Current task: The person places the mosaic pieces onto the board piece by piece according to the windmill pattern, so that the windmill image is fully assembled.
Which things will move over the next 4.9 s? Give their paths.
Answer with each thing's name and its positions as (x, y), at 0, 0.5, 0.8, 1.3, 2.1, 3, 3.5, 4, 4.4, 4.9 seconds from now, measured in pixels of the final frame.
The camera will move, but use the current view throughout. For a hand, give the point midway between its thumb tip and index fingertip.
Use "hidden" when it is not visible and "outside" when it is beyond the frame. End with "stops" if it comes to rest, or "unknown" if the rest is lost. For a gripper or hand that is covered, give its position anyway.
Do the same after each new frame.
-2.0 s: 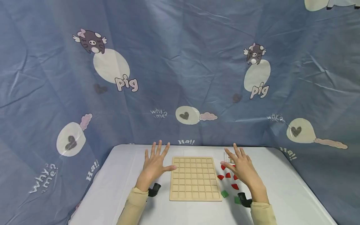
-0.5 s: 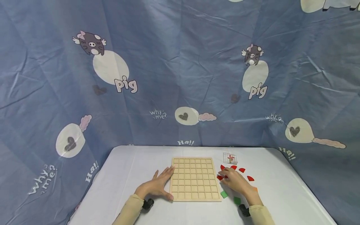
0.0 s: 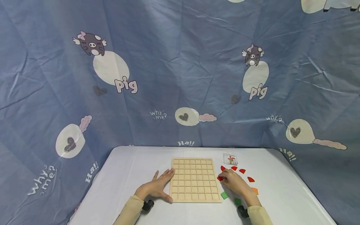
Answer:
red quarter-circle mosaic piece: (220, 179) (220, 178) (220, 179) (222, 180) (222, 179) (222, 179) (214, 171) (204, 165) (199, 164) (195, 165)
right hand: (215, 180) (215, 180) (217, 180) (218, 180) (217, 180) (218, 179) (211, 170) (201, 165) (196, 164) (191, 164)

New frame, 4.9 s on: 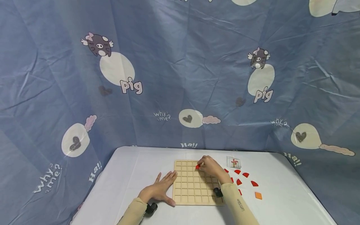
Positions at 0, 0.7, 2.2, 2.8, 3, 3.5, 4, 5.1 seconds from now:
right hand: (194, 167) (192, 168) (192, 168) (192, 167) (194, 164) (212, 160) (222, 165) (223, 172)

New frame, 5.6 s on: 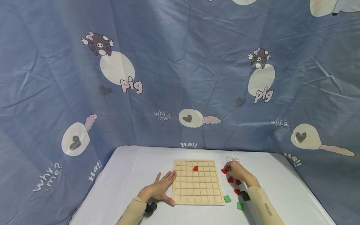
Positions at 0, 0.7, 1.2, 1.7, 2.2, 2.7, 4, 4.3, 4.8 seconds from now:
red quarter-circle mosaic piece: (224, 171) (224, 171) (223, 171) (221, 168) (207, 167) (197, 171) stops
right hand: (222, 172) (222, 171) (220, 173) (217, 170) (204, 169) (195, 173) stops

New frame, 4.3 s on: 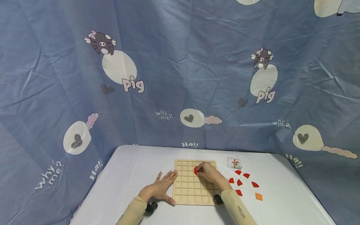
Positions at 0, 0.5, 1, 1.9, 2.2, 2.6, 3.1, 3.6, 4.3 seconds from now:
red quarter-circle mosaic piece: (231, 181) (231, 181) (231, 181) (231, 181) (231, 181) (230, 180) (230, 180) (226, 175) (214, 171)
right hand: (193, 173) (194, 173) (202, 169) (229, 181) (229, 181) (228, 180) (227, 180) (223, 174) (209, 171)

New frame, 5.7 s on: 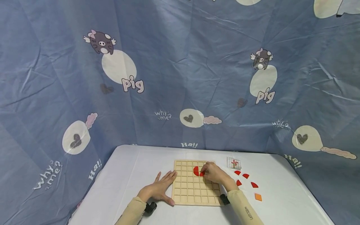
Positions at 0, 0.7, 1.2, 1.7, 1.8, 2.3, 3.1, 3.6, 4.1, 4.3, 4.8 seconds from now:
right hand: (198, 174) (199, 173) (199, 173) (209, 171) (213, 172) (232, 179) (234, 182) (232, 182) stops

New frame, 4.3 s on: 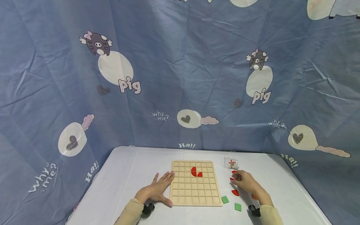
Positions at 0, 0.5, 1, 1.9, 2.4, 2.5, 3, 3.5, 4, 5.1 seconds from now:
red quarter-circle mosaic piece: (232, 179) (231, 180) (228, 177) (208, 173) (206, 173) stops
right hand: (228, 180) (228, 181) (223, 179) (203, 174) (201, 174) (201, 174) (201, 175) (201, 175) (201, 175) (226, 172)

